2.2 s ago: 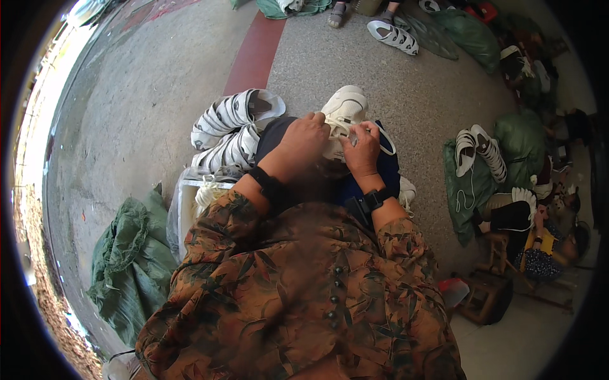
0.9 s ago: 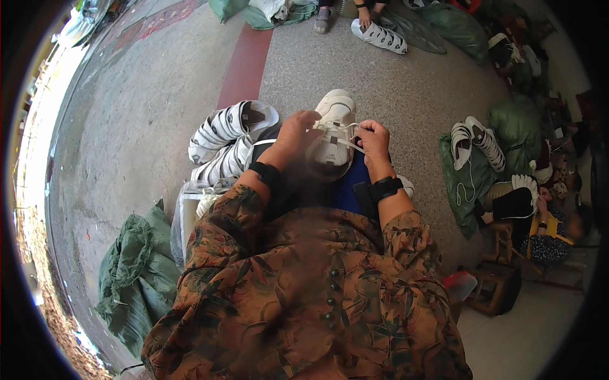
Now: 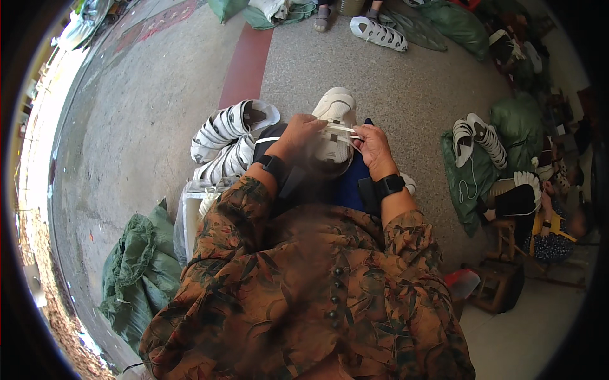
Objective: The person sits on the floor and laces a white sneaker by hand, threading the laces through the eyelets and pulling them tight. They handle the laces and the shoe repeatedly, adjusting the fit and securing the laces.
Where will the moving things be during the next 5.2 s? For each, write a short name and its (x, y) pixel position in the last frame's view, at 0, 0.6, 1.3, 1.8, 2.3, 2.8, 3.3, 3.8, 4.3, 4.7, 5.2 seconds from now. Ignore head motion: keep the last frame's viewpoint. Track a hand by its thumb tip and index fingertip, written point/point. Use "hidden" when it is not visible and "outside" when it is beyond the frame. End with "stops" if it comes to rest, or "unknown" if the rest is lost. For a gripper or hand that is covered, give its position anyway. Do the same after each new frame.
left hand: (325, 124)/(322, 131) (320, 121)/(324, 127) (314, 129)/(316, 125) (317, 134)/(315, 133) (318, 127)/(318, 131) (318, 124)/(320, 129) (319, 131)/(320, 133) (318, 139)/(317, 134) (322, 136)/(319, 139) (316, 128)/(309, 135) (274, 122)/(272, 123)
right hand: (356, 125)/(357, 128) (356, 125)/(356, 129) (355, 129)/(356, 136) (356, 132)/(357, 141) (357, 129)/(355, 136) (356, 128)/(355, 135) (357, 128)/(355, 135) (357, 129)/(356, 136) (356, 131)/(356, 138) (356, 140)/(357, 143) (401, 154)/(405, 148)

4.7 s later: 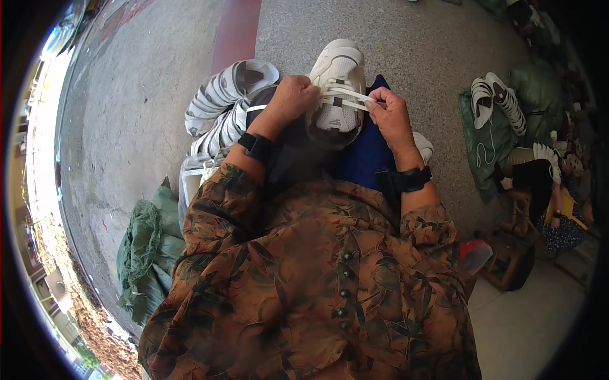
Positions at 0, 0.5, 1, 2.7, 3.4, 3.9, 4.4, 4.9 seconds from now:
left hand: (317, 88)/(310, 96) (264, 86)/(263, 87) (310, 100)/(304, 89) (303, 100)/(305, 95) (230, 95)/(232, 95) (209, 123)/(208, 120) (193, 152)/(193, 149) (207, 153)/(204, 161)
right hand: (366, 102)/(368, 105) (420, 118)/(425, 112) (374, 113)/(380, 101) (358, 105)/(357, 101) (404, 98)/(407, 100) (462, 119)/(463, 120) (479, 131)/(482, 132) (465, 152)/(467, 155)

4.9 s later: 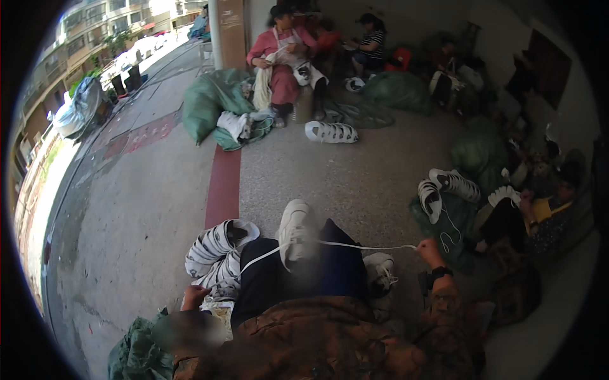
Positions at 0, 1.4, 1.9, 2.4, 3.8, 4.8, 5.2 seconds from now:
white sneaker upper: (299, 236) (292, 239) (291, 238) (290, 239) (288, 224) (294, 226) (292, 238)
white shoelace: (301, 238) (292, 235) (292, 235) (291, 235) (289, 229) (301, 235) (293, 241)
left hand: (199, 290)/(197, 296) (275, 241)/(277, 232) (275, 241)/(276, 235) (275, 240)/(276, 243) (279, 244)/(278, 247) (299, 252)/(296, 250) (207, 268)/(205, 271)
right hand: (407, 247)/(410, 248) (311, 234)/(311, 236) (309, 237)/(313, 240) (307, 242)/(313, 242) (286, 243)/(288, 244) (328, 229)/(328, 236) (379, 241)/(383, 246)

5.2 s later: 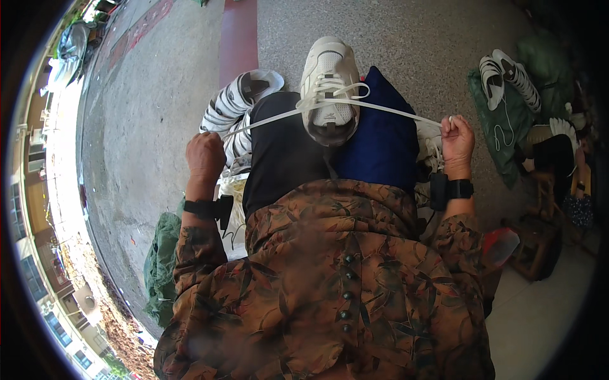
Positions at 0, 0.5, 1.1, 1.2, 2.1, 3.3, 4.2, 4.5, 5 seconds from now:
white sneaker upper: (330, 91) (328, 90) (328, 92) (328, 91) (329, 90) (328, 74) (325, 84) stops
white shoelace: (331, 96) (330, 96) (329, 96) (329, 95) (330, 92) (332, 83) stops
left hand: (218, 141)/(217, 146) (286, 122)/(285, 114) (247, 131)/(248, 127) (239, 135)/(239, 133) (306, 106)/(304, 112) (349, 108)/(344, 108) (307, 100)/(308, 98) (309, 98)/(308, 96) (312, 100)/(308, 102)
right hand: (451, 117)/(455, 126) (368, 114)/(366, 96) (426, 110)/(427, 112) (439, 111)/(440, 113) (361, 97)/(364, 102) (353, 103)/(357, 108) (325, 112)/(318, 110) (326, 113)/(317, 108) (327, 112)/(318, 106)

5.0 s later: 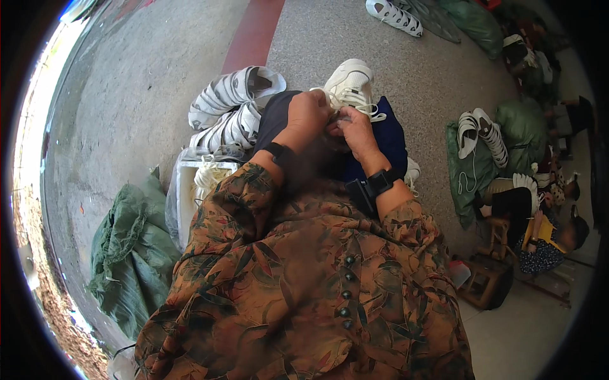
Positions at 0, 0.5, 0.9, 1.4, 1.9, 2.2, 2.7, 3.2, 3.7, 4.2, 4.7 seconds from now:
white sneaker upper: (348, 95) (348, 95) (349, 101) (347, 103) (386, 99) (389, 97) (421, 112) (363, 93) hidden hidden hidden
white sneaker upper: hidden hidden hidden hidden (342, 95) (342, 95) (350, 94) (294, 53) (358, 99) (352, 86) (350, 92)
white shoelace: (351, 100) (350, 100) (349, 103) (348, 101) (408, 85) (412, 88) (444, 108) (375, 82) hidden hidden hidden
left hand: (329, 107)/(324, 108) (329, 116)/(326, 104) (330, 115)/(322, 91) (317, 90)/(319, 78) (294, 87)/(295, 80) (314, 100)/(317, 96) (339, 135)/(344, 128) (280, 81)/(275, 72) (336, 140)/(339, 133) (353, 101)/(348, 80) (351, 106)/(341, 86)
right hand: (338, 122)/(331, 114) (337, 136)/(333, 136) (342, 150)/(342, 148) (346, 147)/(344, 145) (386, 127)/(392, 114) (383, 131)/(391, 120) (416, 131)/(427, 120) (359, 126)/(363, 121) (389, 112)/(390, 111) (357, 111)/(369, 96) (357, 124)/(369, 103)

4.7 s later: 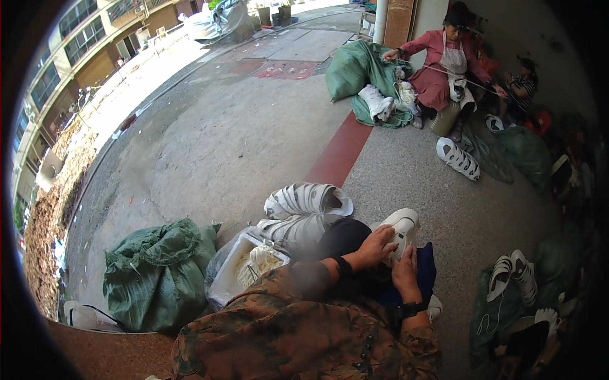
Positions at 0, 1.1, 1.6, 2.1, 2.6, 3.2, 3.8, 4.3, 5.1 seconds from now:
white sneaker upper: (398, 234) (403, 249) (403, 249) (403, 249) (403, 249) (396, 236) (393, 242) stops
bundle of white shoelaces: (258, 265) (258, 265) (258, 265) (258, 265) (258, 265) (258, 265) (258, 265) (263, 251) (259, 254)
left hand: (395, 245)/(392, 227) outside outside (463, 317)/(523, 250) (388, 164)/(386, 132) (379, 240)/(373, 237) (346, 222)/(347, 221) (271, 252)/(272, 251) (260, 265)/(249, 257)
right hand: (396, 260)/(410, 244) (405, 260)/(421, 256) (405, 260)/(420, 255) (402, 260)/(417, 255) (403, 259)/(417, 254) (389, 253)/(396, 249) (418, 263)/(424, 257) (422, 266)/(428, 259) (426, 266)/(431, 259)

